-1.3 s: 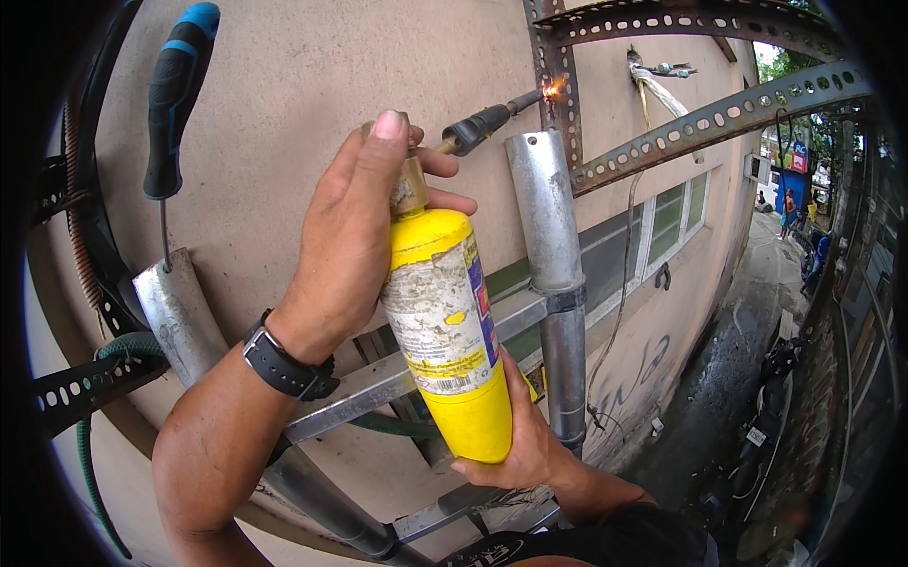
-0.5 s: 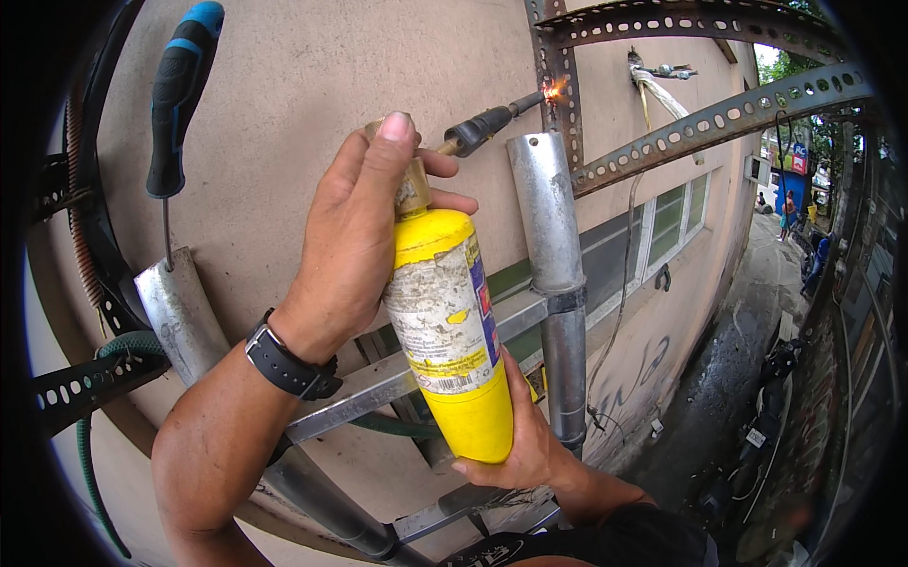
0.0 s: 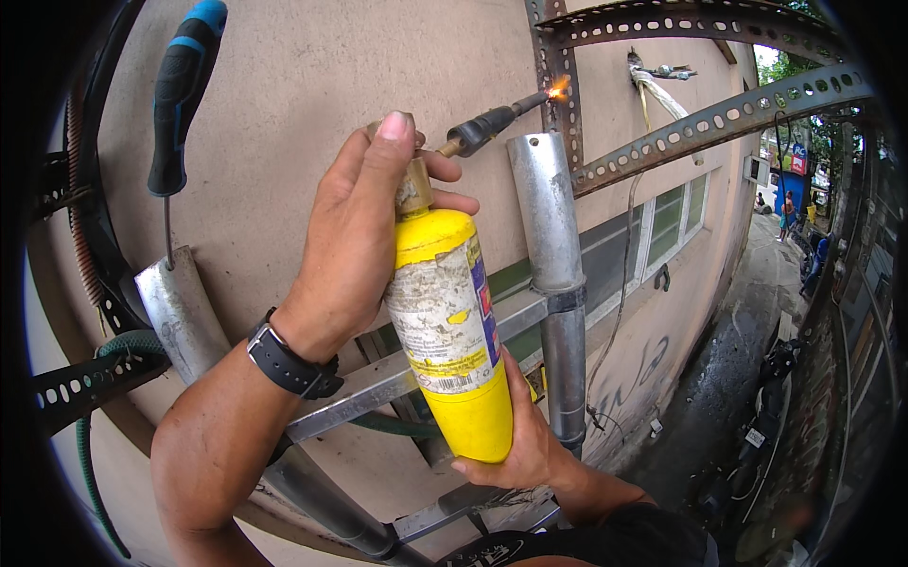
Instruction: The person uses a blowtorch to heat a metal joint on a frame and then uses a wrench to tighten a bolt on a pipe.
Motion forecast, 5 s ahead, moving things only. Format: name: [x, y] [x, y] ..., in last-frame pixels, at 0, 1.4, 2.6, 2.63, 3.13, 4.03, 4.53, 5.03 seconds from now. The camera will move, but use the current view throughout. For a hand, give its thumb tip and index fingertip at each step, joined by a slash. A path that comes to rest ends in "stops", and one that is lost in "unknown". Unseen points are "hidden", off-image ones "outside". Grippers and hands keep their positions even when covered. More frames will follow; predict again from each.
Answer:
yellow gas blowtorch: [436, 276] [435, 278] [433, 276] [434, 276] [433, 274] [434, 272] [414, 276] [415, 291]
left hand: [400, 113]/[433, 152] [404, 117]/[427, 143] [399, 110]/[429, 144] [398, 110]/[429, 145] [398, 111]/[432, 152] [404, 104]/[433, 144] [365, 112]/[401, 138] [362, 124]/[400, 157]

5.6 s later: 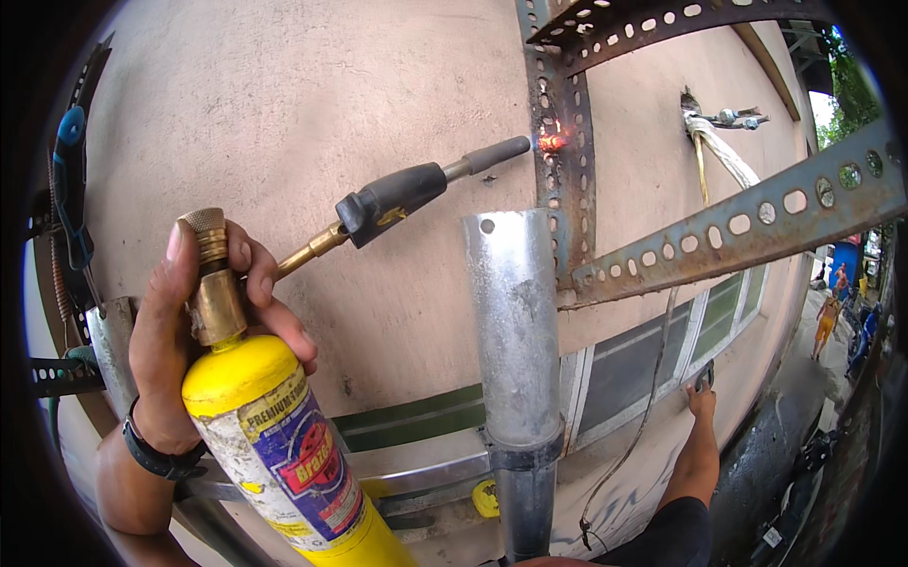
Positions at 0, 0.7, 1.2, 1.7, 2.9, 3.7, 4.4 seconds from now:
yellow gas blowtorch: [267, 425] [266, 425] [276, 432] [292, 432] [300, 437] [291, 445] [302, 440]
left hand: [159, 220]/[241, 258] [147, 218]/[237, 256] [179, 218]/[259, 270] [189, 214]/[277, 264] [190, 229]/[307, 266] [199, 233]/[314, 268] [195, 238]/[313, 262]
right hand: [686, 390]/[705, 381] [683, 393]/[698, 388] [667, 392]/[674, 385] outside/[431, 474] [329, 562]/[408, 450] unknown

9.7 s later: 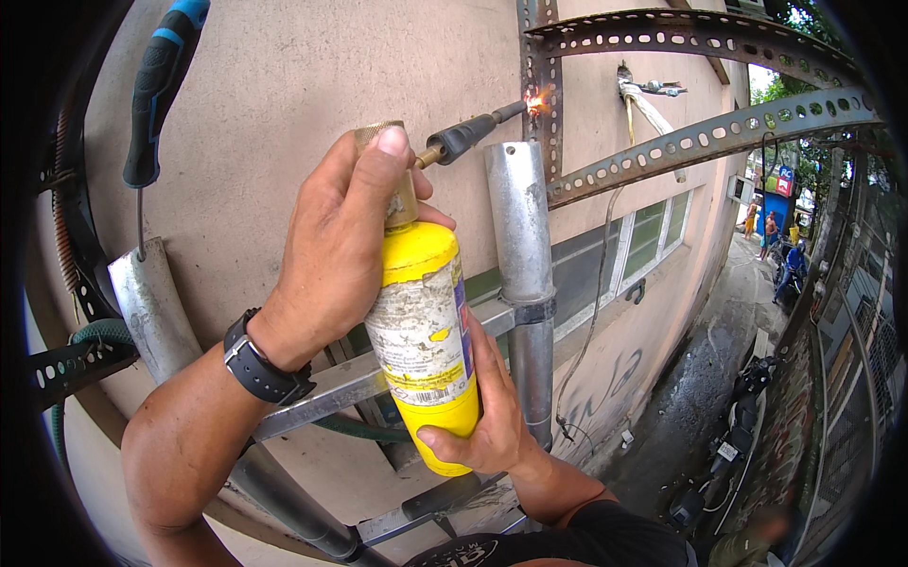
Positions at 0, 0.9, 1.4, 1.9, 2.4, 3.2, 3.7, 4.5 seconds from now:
yellow gas blowtorch: [417, 296] [414, 295] [415, 294] [416, 295] [415, 294] [403, 288] [398, 289] [410, 289]
left hand: [398, 131]/[416, 169] [388, 129]/[423, 150] [389, 129]/[424, 162] [389, 129]/[423, 157] [389, 131]/[423, 155] [372, 129]/[405, 149] [361, 131]/[394, 147] [381, 123]/[406, 156]

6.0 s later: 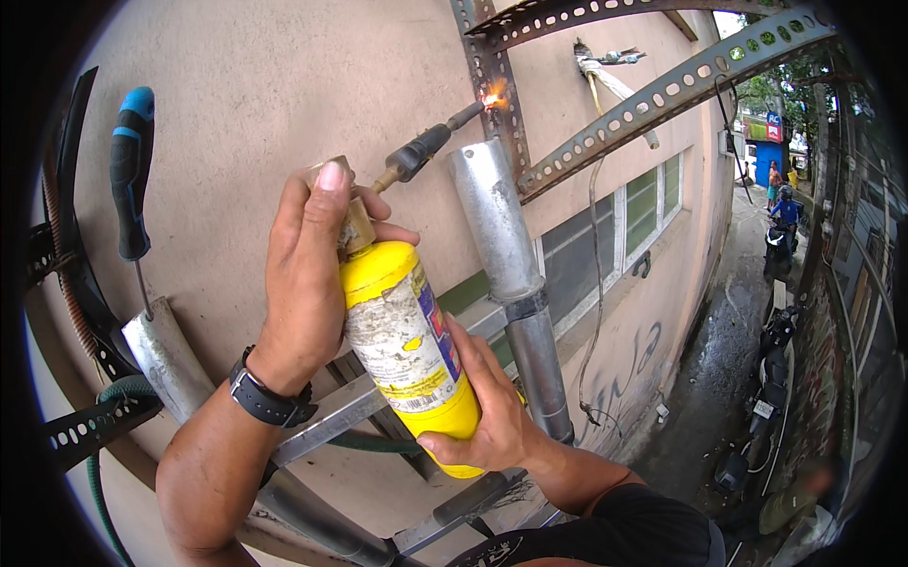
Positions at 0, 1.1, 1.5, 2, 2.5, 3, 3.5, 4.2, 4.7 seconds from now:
left hand: [327, 165]/[364, 189] [327, 164]/[363, 189] [339, 164]/[370, 188] [332, 163]/[365, 189] [327, 160]/[358, 188] [308, 166]/[352, 197] [306, 164]/[346, 187] [294, 165]/[339, 185] [297, 165]/[338, 187]
right hand: [420, 442]/[447, 320] [420, 444]/[446, 323] [422, 443]/[447, 322] [469, 456]/[474, 338] [658, 437]/[658, 441] [651, 487]/[646, 493] [648, 485]/[643, 492] [646, 481]/[641, 488] [644, 478]/[639, 485]

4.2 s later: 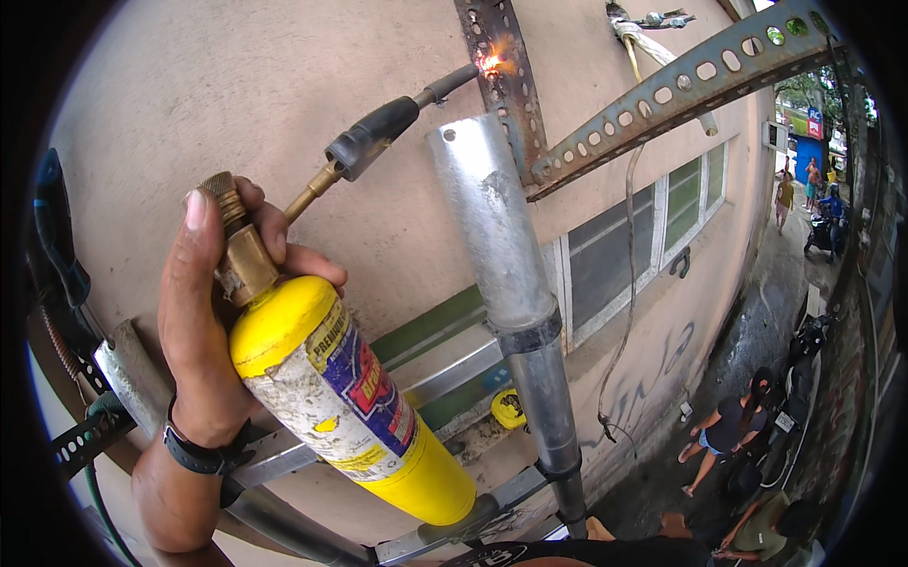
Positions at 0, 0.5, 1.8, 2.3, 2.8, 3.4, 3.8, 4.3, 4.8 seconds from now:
yellow gas blowtorch: [308, 364] [308, 365] [308, 365] [303, 364] [325, 352] [324, 351] [306, 385] [371, 507] [467, 524]
adjustable metal wrench: hidden hidden hidden [687, 391] [500, 456] [486, 472] [457, 506] [448, 547] [509, 558]
left hand: [178, 196]/[261, 199] [181, 196]/[258, 201] [175, 198]/[261, 202] [183, 192]/[264, 202] [199, 190]/[276, 199] [190, 189]/[276, 195] [150, 229]/[245, 224] [197, 490]/[276, 380] outside/[438, 506]
right hand: [657, 497]/[650, 503] [656, 493]/[649, 499] [660, 490]/[653, 497] [667, 394]/[659, 398] [456, 501]/[451, 435] [435, 521]/[434, 425] [423, 521]/[429, 434] [419, 555]/[435, 474] [483, 554]/[513, 489]

